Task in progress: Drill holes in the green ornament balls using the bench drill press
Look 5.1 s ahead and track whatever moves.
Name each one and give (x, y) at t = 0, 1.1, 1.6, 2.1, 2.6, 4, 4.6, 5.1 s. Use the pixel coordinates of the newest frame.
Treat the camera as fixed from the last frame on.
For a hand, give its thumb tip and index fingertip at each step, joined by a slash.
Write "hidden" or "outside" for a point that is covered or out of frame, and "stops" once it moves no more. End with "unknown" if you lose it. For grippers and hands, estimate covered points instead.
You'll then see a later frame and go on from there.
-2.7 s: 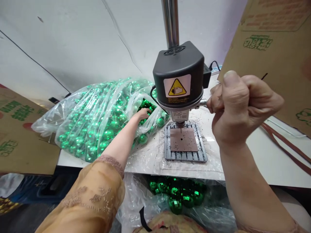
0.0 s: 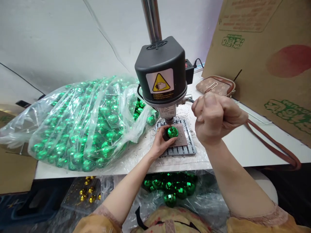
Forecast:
green faceted ornament ball: (172, 133) (173, 133) (165, 145) hidden hidden hidden hidden hidden
green faceted ornament ball: hidden hidden hidden hidden hidden (160, 126) (170, 130) (172, 133)
left hand: (176, 137)/(171, 126) (177, 138)/(171, 127) (172, 152)/(164, 140) (155, 191)/(160, 185) (138, 120)/(140, 116) (160, 124)/(159, 119) (174, 132)/(169, 123) (176, 137)/(171, 127)
right hand: (207, 96)/(210, 121) (197, 117)/(211, 133) (207, 66)/(212, 98) (209, 69)/(208, 99) (208, 71)/(207, 104) (207, 75)/(208, 106) (208, 77)/(210, 107) (208, 77)/(209, 107)

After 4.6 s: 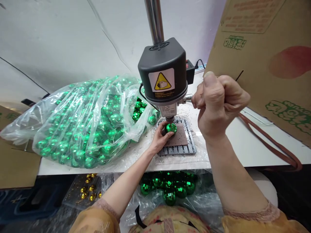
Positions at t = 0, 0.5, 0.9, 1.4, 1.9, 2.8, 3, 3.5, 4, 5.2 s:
left hand: (174, 131)/(170, 122) (177, 136)/(172, 126) (177, 136)/(171, 126) (177, 136)/(171, 126) (177, 136)/(171, 126) (156, 191)/(159, 180) (157, 193)/(160, 179) (141, 118)/(142, 114) unknown
right hand: (207, 77)/(209, 106) (208, 77)/(209, 106) (208, 87)/(209, 115) (203, 102)/(215, 123) (200, 113)/(211, 130) (208, 67)/(209, 97) (207, 70)/(209, 100) (205, 72)/(206, 102) (206, 73)/(207, 104) (207, 75)/(209, 105)

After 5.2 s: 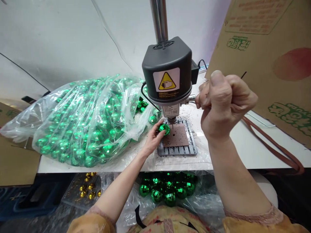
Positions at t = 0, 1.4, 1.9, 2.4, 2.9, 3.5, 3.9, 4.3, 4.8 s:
green faceted ornament ball: (164, 130) (174, 132) (174, 133) (174, 133) (174, 132) (161, 186) hidden hidden hidden
green faceted ornament ball: hidden hidden hidden hidden hidden hidden hidden (142, 107) (153, 119)
left hand: (166, 130)/(163, 121) (179, 136)/(172, 127) (179, 137)/(172, 127) (180, 137)/(172, 127) (180, 136)/(172, 127) (163, 190)/(165, 182) (144, 121)/(148, 117) (148, 106)/(146, 103) (156, 120)/(152, 112)
right hand: (214, 75)/(214, 106) (213, 80)/(214, 111) (211, 97)/(219, 121) (207, 110)/(219, 128) (209, 102)/(213, 125) (213, 61)/(212, 95) (211, 61)/(210, 93) (210, 61)/(210, 95) (212, 61)/(212, 94)

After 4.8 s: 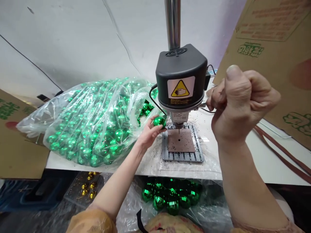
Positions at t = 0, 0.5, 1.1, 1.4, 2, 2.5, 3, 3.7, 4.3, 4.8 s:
green faceted ornament ball: (159, 122) (173, 134) (180, 137) (180, 137) (180, 137) (180, 137) (180, 138) hidden hidden hidden
left hand: (163, 124)/(158, 115) (171, 132)/(169, 127) (183, 141)/(178, 131) (182, 141)/(178, 131) (183, 140)/(178, 131) (183, 141)/(178, 131) (183, 141)/(177, 132) (156, 185)/(156, 176) (152, 115)/(153, 111) (153, 107)/(151, 105)
right hand: (230, 70)/(227, 102) (232, 69)/(228, 105) (234, 67)/(232, 104) (232, 84)/(231, 117) (226, 105)/(231, 129) (219, 119)/(232, 138) (228, 95)/(227, 123) (234, 78)/(233, 108) (230, 80)/(226, 113) (230, 80)/(228, 114)

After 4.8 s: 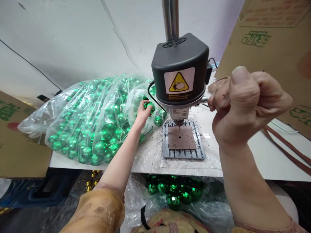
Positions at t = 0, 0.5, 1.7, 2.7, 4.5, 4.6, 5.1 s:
green faceted ornament ball: (149, 107) (172, 131) (181, 134) (181, 135) hidden hidden hidden
green faceted ornament ball: hidden hidden hidden hidden (148, 108) (155, 118) (170, 133)
left hand: (153, 104)/(150, 103) (172, 132)/(167, 125) (184, 140)/(179, 128) (185, 139)/(179, 129) (148, 101)/(148, 103) (152, 109)/(154, 109) (172, 132)/(168, 126)
right hand: (234, 71)/(231, 110) (236, 73)/(233, 108) (232, 97)/(237, 126) (228, 107)/(233, 132) (235, 68)/(232, 108) (236, 68)/(234, 107) (236, 71)/(232, 108)

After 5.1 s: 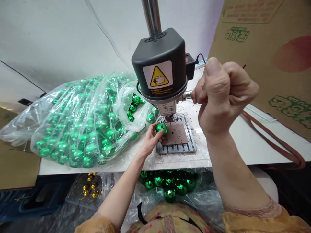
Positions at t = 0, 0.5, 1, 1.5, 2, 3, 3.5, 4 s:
green faceted ornament ball: (162, 129) (169, 129) (172, 131) (172, 130) (172, 131) (167, 149) hidden hidden
left hand: (164, 129)/(160, 123) (172, 130)/(168, 122) (176, 134)/(172, 123) (176, 134)/(171, 124) (177, 134)/(171, 124) (173, 155)/(168, 144) (151, 178)/(157, 171) (142, 110)/(138, 111)
right hand: (209, 64)/(210, 101) (210, 65)/(203, 95) (209, 72)/(212, 106) (208, 95)/(217, 119) (203, 107)/(217, 126) (204, 46)/(209, 84) (209, 48)/(213, 86) (208, 49)/(210, 85)

